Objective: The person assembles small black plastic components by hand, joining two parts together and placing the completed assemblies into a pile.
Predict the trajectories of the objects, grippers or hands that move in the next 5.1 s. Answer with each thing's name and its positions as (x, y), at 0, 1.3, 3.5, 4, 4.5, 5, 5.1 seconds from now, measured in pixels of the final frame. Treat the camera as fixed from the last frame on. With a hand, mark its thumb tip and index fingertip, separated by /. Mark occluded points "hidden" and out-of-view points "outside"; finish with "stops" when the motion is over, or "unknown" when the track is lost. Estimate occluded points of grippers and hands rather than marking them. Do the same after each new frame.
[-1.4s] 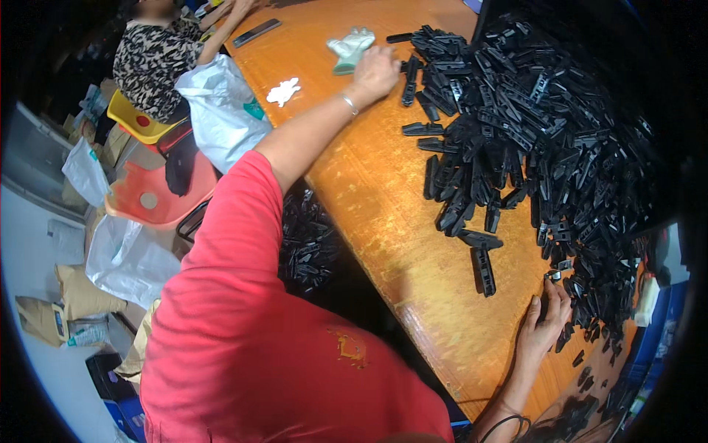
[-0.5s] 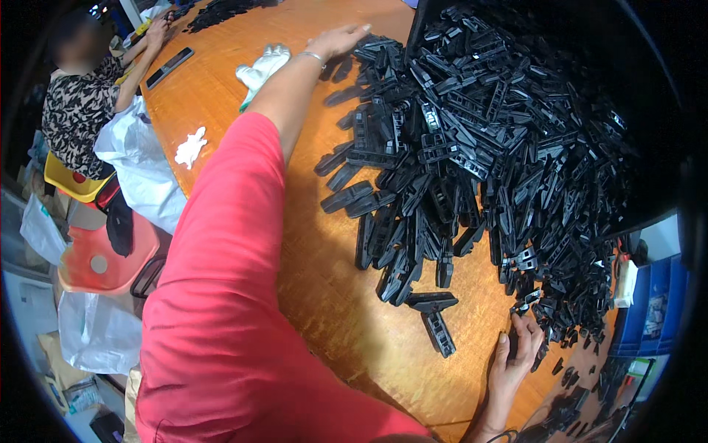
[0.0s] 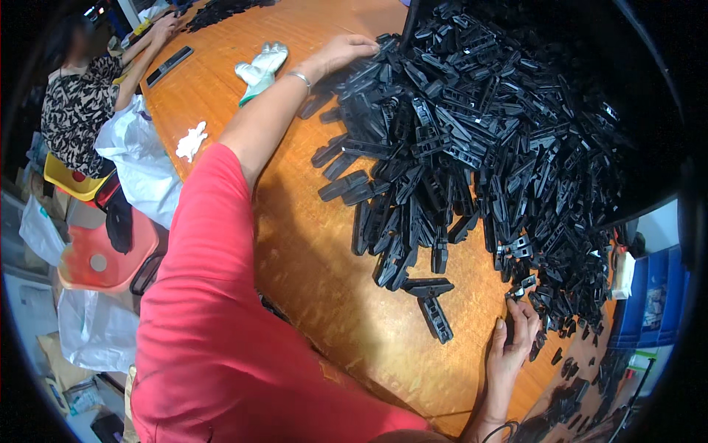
left hand: (376, 50)/(378, 50) (476, 119)/(464, 90) (410, 322)/(431, 306) (425, 330)/(443, 321) (424, 330)/(433, 325) (419, 327)/(439, 321) (421, 328)/(444, 322)
right hand: (503, 321)/(512, 305) (509, 304)/(514, 286) (491, 336)/(497, 316) (492, 331)/(490, 310) (477, 337)/(483, 328) (476, 348)/(478, 337) (464, 354)/(464, 345)

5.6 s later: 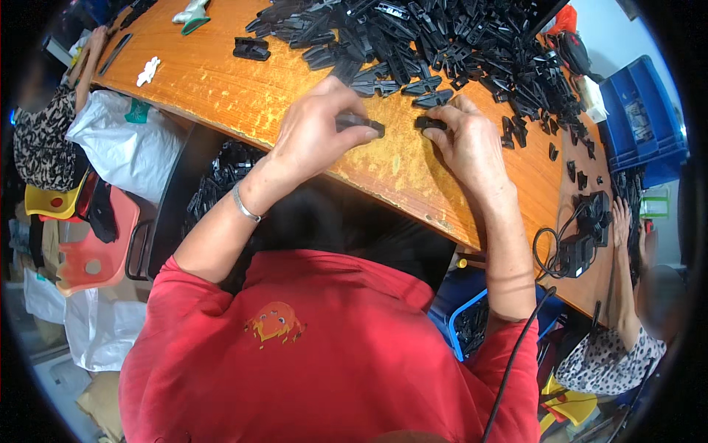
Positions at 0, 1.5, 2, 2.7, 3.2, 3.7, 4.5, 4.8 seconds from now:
long black plastic clip: (431, 99) hidden (402, 128) (387, 128) (390, 129) (382, 131) hidden hidden
small black plastic cap: (429, 123) (466, 122) (460, 135) (417, 133) (420, 131) (399, 134) hidden hidden
small black plastic cap: hidden hidden hidden (477, 115) (477, 115) (477, 115) (463, 141) (461, 149)
left hand: (369, 131)/(359, 113) (433, 113)/(441, 95) (395, 134)/(401, 120) (379, 133)/(376, 118) (379, 133)/(377, 120) (372, 140)/(369, 127) (386, 98)/(398, 91) (396, 114)/(400, 109)
right hand: (430, 134)/(432, 117) (465, 133)/(471, 125) (452, 145)/(459, 134) (417, 146)/(421, 127) (419, 145)/(420, 126) (393, 150)/(398, 134) (463, 145)/(467, 139) (469, 163)/(466, 141)

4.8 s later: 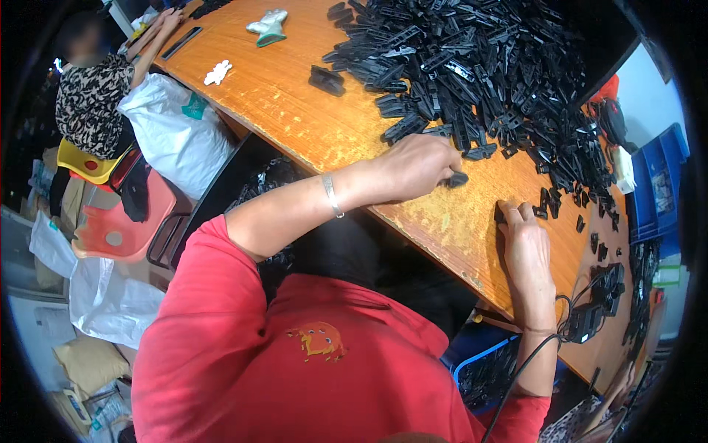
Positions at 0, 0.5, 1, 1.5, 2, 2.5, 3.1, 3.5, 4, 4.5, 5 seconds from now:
small black plastic cap: (501, 215) (480, 192) (458, 180) hidden hidden hidden hidden hidden hidden hidden hidden
long black plastic clip: hidden hidden hidden hidden hidden (451, 177) (449, 191) (449, 193) (327, 177) hidden hidden
small black plastic cap: (540, 212) (540, 212) (540, 212) (537, 213) (534, 215) (500, 212) (483, 197) (474, 199) hidden hidden hidden
long black plastic clip: (480, 152) (480, 152) (480, 152) (480, 152) (480, 152) (480, 152) (480, 152) (480, 152) (480, 152) (478, 173) (474, 195)
small black plastic cap: hidden hidden hidden hidden hidden hidden hidden hidden hidden (539, 190) (509, 202)
left hand: (451, 174)/(454, 170) (438, 187)/(437, 171) (432, 184)/(433, 172) (328, 136)/(345, 122) (453, 138)/(467, 134) (450, 183)/(453, 169) (438, 191)/(439, 176) (439, 193)/(439, 181) (323, 156)/(329, 142) (476, 162)/(488, 146) (463, 198)/(463, 183)
right hand: (505, 228)/(506, 207) (477, 200)/(483, 186) (455, 188)/(456, 173) (525, 222)/(528, 210) (530, 223)/(534, 210) (498, 219)/(500, 212) (480, 212)/(483, 195) (468, 211)/(475, 198) (514, 198)/(521, 189) (532, 188)/(539, 179) (507, 211)/(515, 200)

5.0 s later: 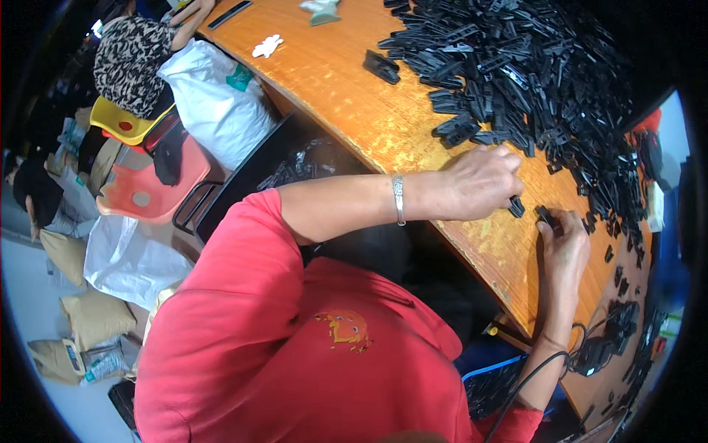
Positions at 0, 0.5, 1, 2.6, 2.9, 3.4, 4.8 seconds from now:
long black plastic clip: (514, 204) (500, 194) (488, 207) hidden hidden hidden hidden
small black plastic cap: (547, 217) (523, 208) (502, 213) hidden hidden hidden hidden
long black plastic clip: hidden hidden hidden (460, 181) (473, 190) (466, 182) hidden
small black plastic cap: hidden hidden hidden (539, 215) (499, 205) (480, 188) hidden
long black plastic clip: hidden hidden hidden (493, 143) (493, 143) (493, 143) (487, 184)
left hand: (503, 205)/(505, 190) (491, 191)/(493, 178) (476, 205)/(475, 193) (458, 164)/(470, 158) (462, 187)/(472, 173) (461, 188)/(463, 175) (475, 183)/(485, 168)
right hand: (543, 225)/(552, 215) (517, 220)/(528, 204) (501, 225)/(507, 214) (540, 227)/(547, 216) (495, 216)/(502, 202) (481, 202)/(485, 191) (522, 221)/(522, 200)

